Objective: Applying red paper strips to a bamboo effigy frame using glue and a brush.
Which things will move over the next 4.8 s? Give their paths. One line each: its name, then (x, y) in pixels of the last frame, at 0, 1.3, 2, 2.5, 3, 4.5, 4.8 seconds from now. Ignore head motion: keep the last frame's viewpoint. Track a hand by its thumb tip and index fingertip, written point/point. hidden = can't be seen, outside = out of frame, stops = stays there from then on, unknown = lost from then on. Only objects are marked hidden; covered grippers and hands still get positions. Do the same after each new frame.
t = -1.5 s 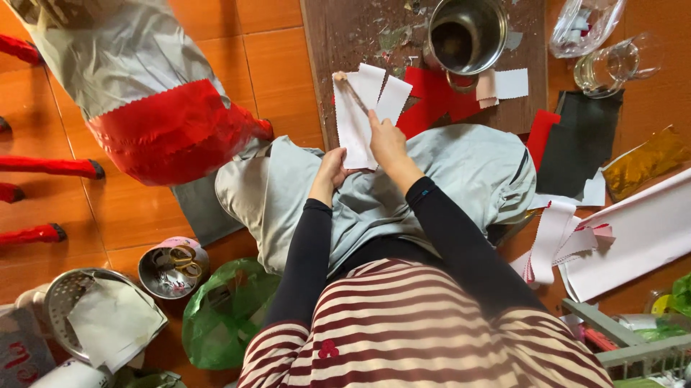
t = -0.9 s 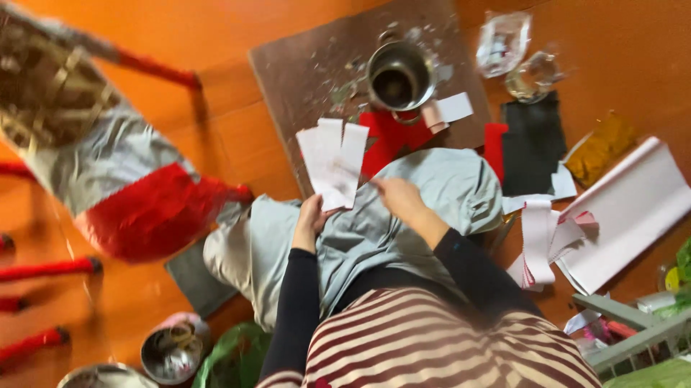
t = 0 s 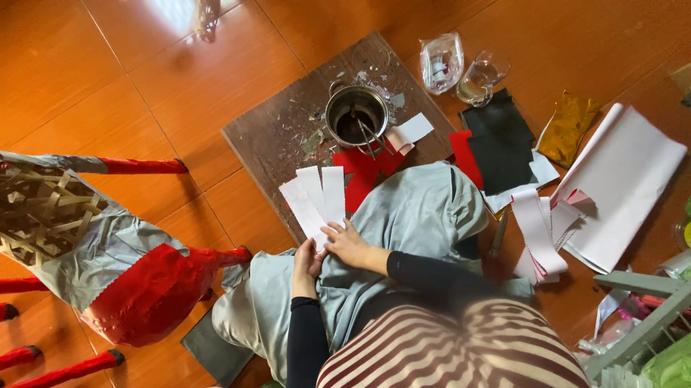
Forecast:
red paper strip with white back: (303, 211) (284, 201) (157, 264) (127, 252) (152, 238) (122, 242) (122, 242)
left hand: (312, 234)/(318, 231) (280, 230)/(279, 227) (146, 312)/(140, 313) (75, 281)/(101, 290) (123, 260)/(137, 264) (236, 275)/(222, 275) (317, 226)/(297, 222)
right hand: (331, 249)/(325, 246) (302, 211)/(294, 199) (225, 180)/(217, 186) (197, 192)/(205, 208) (203, 205)/(212, 207) (297, 234)/(289, 210) (342, 208)/(337, 204)

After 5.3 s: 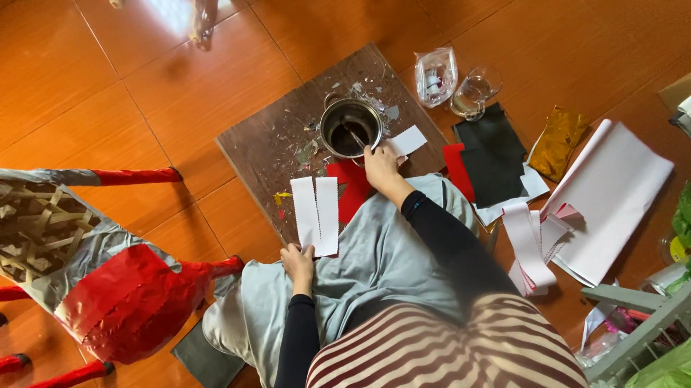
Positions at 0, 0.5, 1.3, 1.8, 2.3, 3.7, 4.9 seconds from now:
wooden glue brush: (356, 138) (350, 133) (299, 209) (292, 215) (316, 257) (281, 204) (348, 154)
red paper strip with white back: (306, 213) (297, 213) (296, 216) (296, 218) (295, 208) (293, 217) (287, 227)
left hand: (312, 246)/(298, 247) (310, 239)/(307, 228) (308, 238)/(312, 230) (314, 240)/(321, 233) (307, 234)/(314, 230) (306, 240)/(316, 235) (300, 253)/(304, 245)
right hand: (371, 164)/(369, 146) (360, 147)/(360, 148) (333, 221)/(326, 209) (336, 236)/(322, 214) (367, 275)/(351, 257) (316, 223)/(305, 205) (314, 259)/(311, 255)

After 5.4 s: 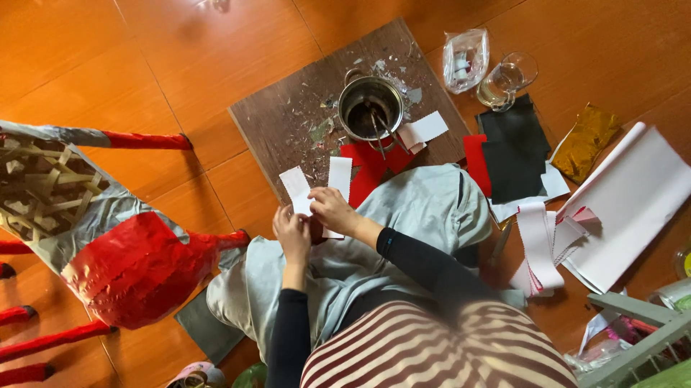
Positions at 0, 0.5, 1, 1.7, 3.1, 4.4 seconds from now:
red paper strip with white back: (297, 191) (263, 176) (238, 200) (47, 225) (58, 208) (60, 193)
red paper strip with white back: (339, 181) (339, 181) (339, 181) (339, 181) (339, 181) (314, 177)
left hand: (308, 221)/(305, 218) (257, 187)/(254, 186) (230, 216)/(223, 216) (42, 242)/(2, 231) (73, 240)/(87, 212) (300, 218)/(302, 214)
right hand: (314, 214)/(312, 207) (324, 189)/(320, 186) (297, 156)/(293, 154) (169, 146)/(177, 163) (173, 173)/(160, 149) (314, 214)/(313, 193)

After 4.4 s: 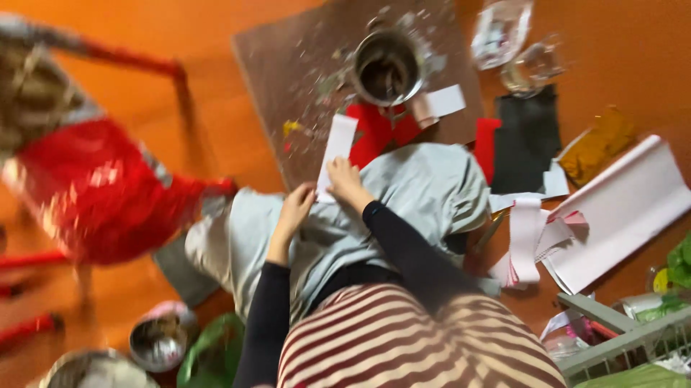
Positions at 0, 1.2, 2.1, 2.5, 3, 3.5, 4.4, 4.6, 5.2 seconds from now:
wooden glue brush: (390, 88) (390, 88) (414, 70) (401, 69) (413, 88) (337, 139) (317, 196) (324, 193) (289, 129)
red paper strip with white back: (337, 151) (333, 166) (320, 154) (327, 153) (323, 152) (313, 153) stops
left hand: (314, 191)/(317, 186) (323, 182)/(327, 185) (312, 177)/(316, 170) (310, 174)/(322, 171) (321, 176)/(324, 173) (326, 177)/(330, 171) (319, 174)/(327, 174) stops
right hand: (326, 187)/(329, 165) (332, 189)/(324, 177) (418, 95)/(420, 76) (409, 99)/(408, 94) (424, 99)/(422, 98) (379, 163)/(374, 148) (381, 226)/(367, 204) (384, 225)/(369, 204) (344, 160)/(326, 139)

